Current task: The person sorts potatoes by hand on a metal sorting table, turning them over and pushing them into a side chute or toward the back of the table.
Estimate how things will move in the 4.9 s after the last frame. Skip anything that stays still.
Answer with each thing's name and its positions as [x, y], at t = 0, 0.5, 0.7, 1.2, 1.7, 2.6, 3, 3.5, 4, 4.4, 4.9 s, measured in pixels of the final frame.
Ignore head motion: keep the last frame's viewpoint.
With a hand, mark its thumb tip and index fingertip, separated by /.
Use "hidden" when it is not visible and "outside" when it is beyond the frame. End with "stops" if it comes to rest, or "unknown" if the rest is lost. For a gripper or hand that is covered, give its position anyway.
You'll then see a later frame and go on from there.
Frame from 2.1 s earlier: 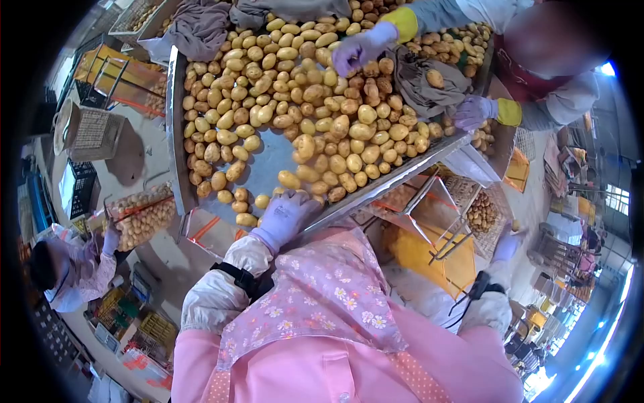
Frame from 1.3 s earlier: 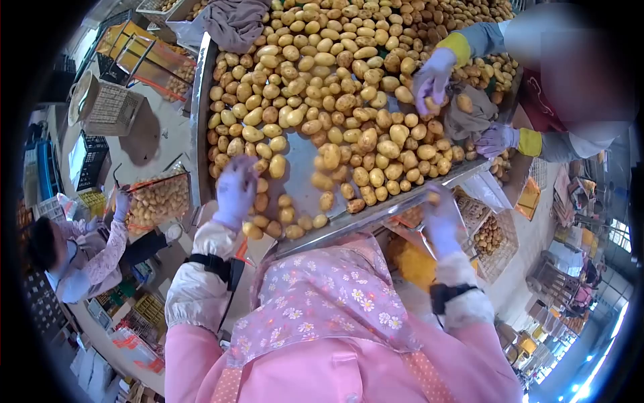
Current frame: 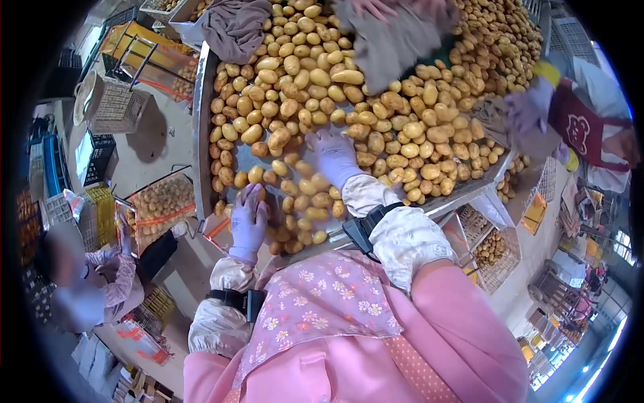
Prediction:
yellow potato: hidden hidden hidden hidden hidden hidden hidden hidden hidden [363, 193] [410, 202]
left hand: [262, 205]/[260, 186] [313, 224]/[320, 209] [320, 230]/[332, 212] [265, 245]/[271, 227] [268, 195]/[270, 172] [286, 165]/[289, 150] [294, 169]/[297, 150] [285, 186]/[290, 165] [352, 184]/[371, 166] [347, 192]/[352, 186] [321, 207]/[327, 193]
right hand: [316, 154]/[310, 139] [457, 270]/[464, 266] [468, 286]/[482, 288] [333, 219]/[319, 201] [343, 160]/[334, 140] [327, 192]/[327, 181] [447, 253]/[454, 244] [299, 173]/[303, 171] [447, 237]/[451, 225] [372, 193]/[374, 168] [403, 202]/[414, 188]

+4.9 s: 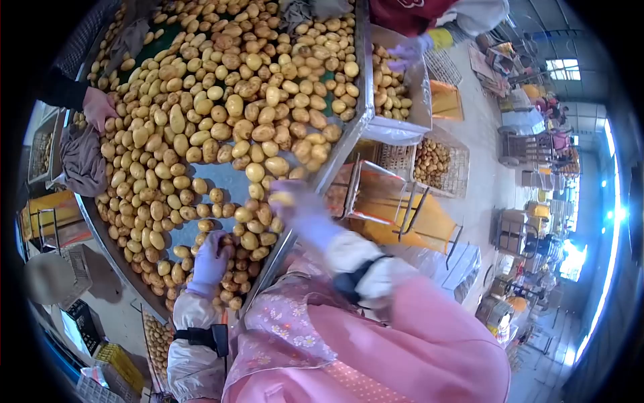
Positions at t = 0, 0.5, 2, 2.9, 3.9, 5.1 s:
left hand: [228, 253]/[225, 239] [298, 250]/[297, 233] [185, 275]/[177, 271] [262, 272]/[255, 252] [219, 270]/[209, 248] [191, 236]/[181, 221]
right hand: [274, 204]/[275, 184] [296, 252]/[287, 233] [245, 231]/[227, 211] [288, 196]/[283, 184] [260, 242]/[239, 241] [288, 90]/[285, 91]

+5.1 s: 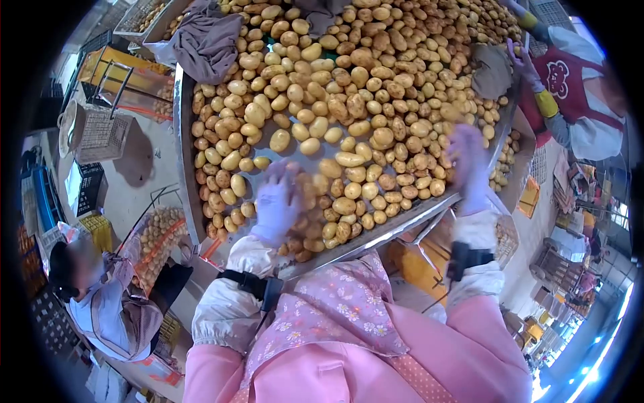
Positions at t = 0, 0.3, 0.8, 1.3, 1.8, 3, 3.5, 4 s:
small yellow potato: hidden hidden hidden hidden hidden [363, 205] [439, 238] hidden
left hand: [296, 186]/[295, 167] [306, 256]/[317, 241] [251, 233]/[249, 215] [290, 210]/[288, 192] [247, 220]/[245, 200] [262, 182]/[260, 172] [323, 198]/[334, 180] [317, 251]/[330, 235]
right hand: [463, 130]/[458, 128] [352, 224]/[346, 207] [326, 215]/[323, 208] [382, 230]/[384, 217] [345, 188]/[352, 160] [349, 202]/[353, 190] [448, 254]/[458, 243] [336, 190]/[349, 167]

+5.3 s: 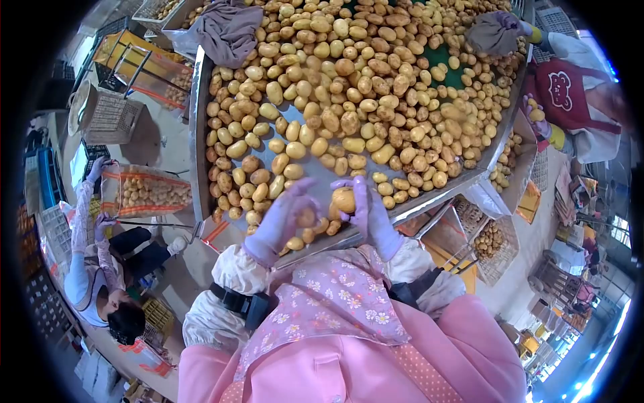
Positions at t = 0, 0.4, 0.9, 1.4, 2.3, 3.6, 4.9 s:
large oval potato: [344, 199] [332, 216] [344, 219] [351, 217] [340, 209] hidden hidden
left hand: [303, 190]/[315, 182] [339, 230]/[333, 201] [327, 232]/[327, 221] [312, 209]/[316, 215] [176, 160]/[170, 153] [318, 205]/[331, 186] [223, 142]/[218, 125]
right hand: [355, 179]/[334, 188] [350, 199]/[344, 192] [334, 226]/[345, 204] [343, 228]/[350, 204] [416, 189]/[419, 171] [353, 182]/[368, 158] [290, 96]/[300, 67]

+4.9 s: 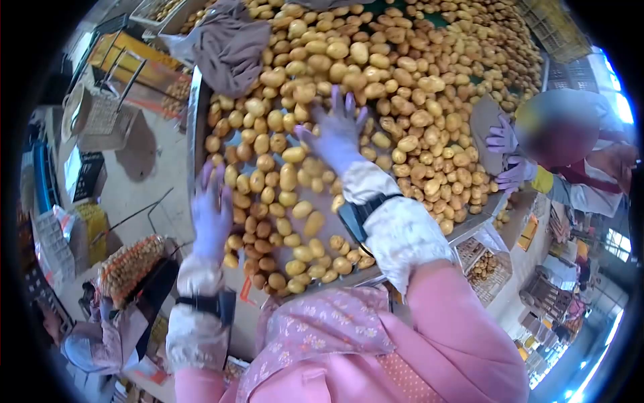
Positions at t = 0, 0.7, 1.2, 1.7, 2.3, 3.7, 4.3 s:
left hand: [228, 189]/[222, 168] [251, 252]/[239, 231] [294, 289]/[301, 277] [312, 252]/[312, 238] [318, 262]/[323, 242] [273, 262]/[260, 245] [254, 215]/[252, 196]
right hand: [302, 136]/[314, 102] [358, 256]/[355, 241] [380, 232]/[381, 219] [375, 284]/[376, 265] [386, 268]/[383, 258] [330, 237]/[342, 209] [306, 194]/[303, 164]

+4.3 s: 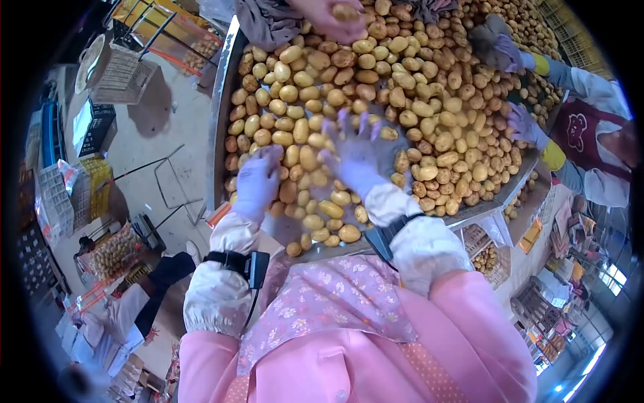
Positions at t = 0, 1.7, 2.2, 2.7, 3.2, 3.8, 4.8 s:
left hand: [272, 164]/[272, 145] [318, 191]/[323, 168] [334, 230]/[350, 221] [298, 191]/[292, 169] [357, 236]/[360, 212] [283, 147]/[280, 125] [308, 200]/[309, 188]
right hand: [327, 151]/[329, 121] [409, 235]/[411, 224] [369, 206]/[375, 182] [332, 151]/[334, 124] [381, 226]/[380, 208] [374, 195]/[394, 176] [349, 157]/[349, 147]

